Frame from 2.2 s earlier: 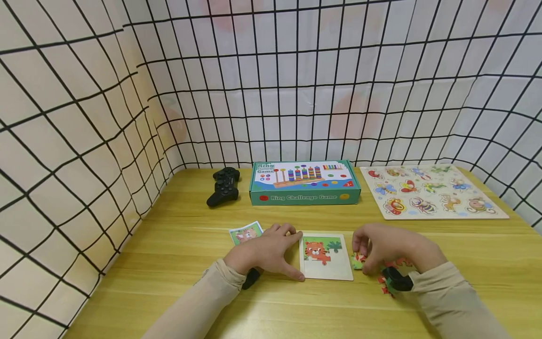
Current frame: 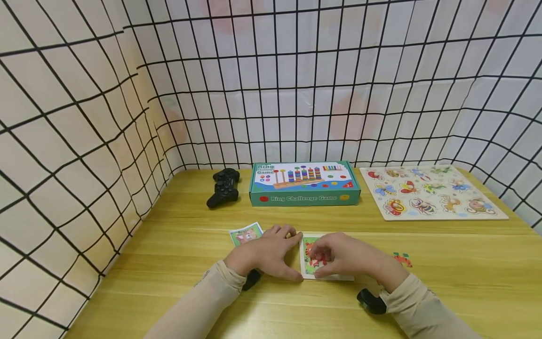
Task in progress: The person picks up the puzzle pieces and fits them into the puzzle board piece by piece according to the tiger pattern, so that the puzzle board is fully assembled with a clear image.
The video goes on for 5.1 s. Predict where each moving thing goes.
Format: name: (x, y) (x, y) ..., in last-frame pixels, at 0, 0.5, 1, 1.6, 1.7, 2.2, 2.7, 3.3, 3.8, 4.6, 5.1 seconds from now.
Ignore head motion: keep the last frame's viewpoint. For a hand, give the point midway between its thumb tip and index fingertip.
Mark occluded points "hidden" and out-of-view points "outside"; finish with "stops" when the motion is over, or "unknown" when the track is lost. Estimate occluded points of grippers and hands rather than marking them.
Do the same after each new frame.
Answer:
orange and dark green puzzle piece: (402, 259) (402, 259) (402, 259) (402, 259) (402, 259) (402, 259) (402, 259) (402, 259) (400, 259) (398, 258) (387, 241)
right hand: (316, 267) (315, 265) (314, 265) (313, 268) (314, 266) (314, 265) (332, 253) (382, 253) (409, 256) (404, 258) (391, 242)

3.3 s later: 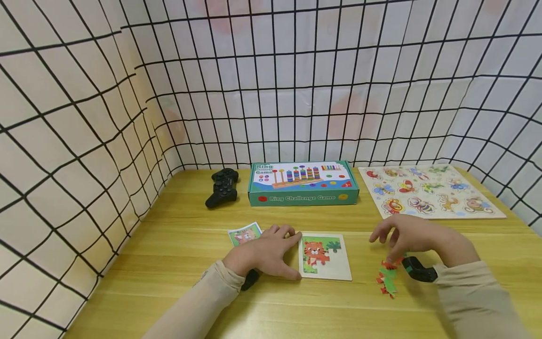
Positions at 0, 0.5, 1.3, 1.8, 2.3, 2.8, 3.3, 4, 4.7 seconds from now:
orange and dark green puzzle piece: (398, 260) (398, 258) (396, 257) (385, 240) (369, 238) (347, 249) (336, 254) stops
right hand: (381, 253) (407, 255) (403, 257) (390, 242) (373, 239) (352, 250) (339, 256) stops

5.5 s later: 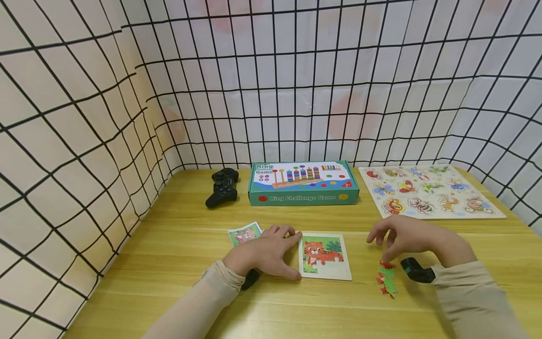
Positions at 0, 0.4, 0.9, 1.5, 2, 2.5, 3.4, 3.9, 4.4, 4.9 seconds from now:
orange and green corner puzzle piece: (387, 268) (387, 268) (383, 258) (377, 255) (375, 253) (369, 254) (340, 267) stops
right hand: (377, 252) (389, 263) (386, 259) (383, 256) (381, 255) (372, 255) (343, 268) stops

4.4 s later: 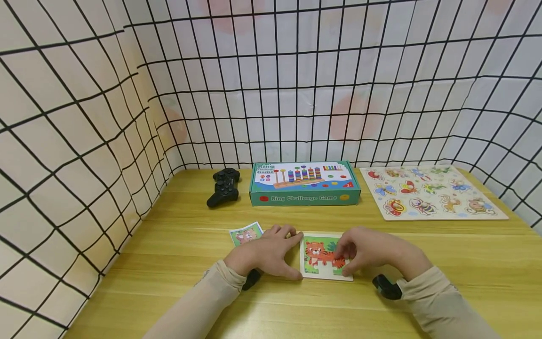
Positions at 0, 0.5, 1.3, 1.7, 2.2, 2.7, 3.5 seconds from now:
green and orange edge puzzle piece: hidden hidden (388, 286) (387, 285) (384, 281) (361, 270) (325, 266)
right hand: (342, 267) (341, 267) (389, 285) (389, 286) (385, 277) (368, 262) (331, 262)

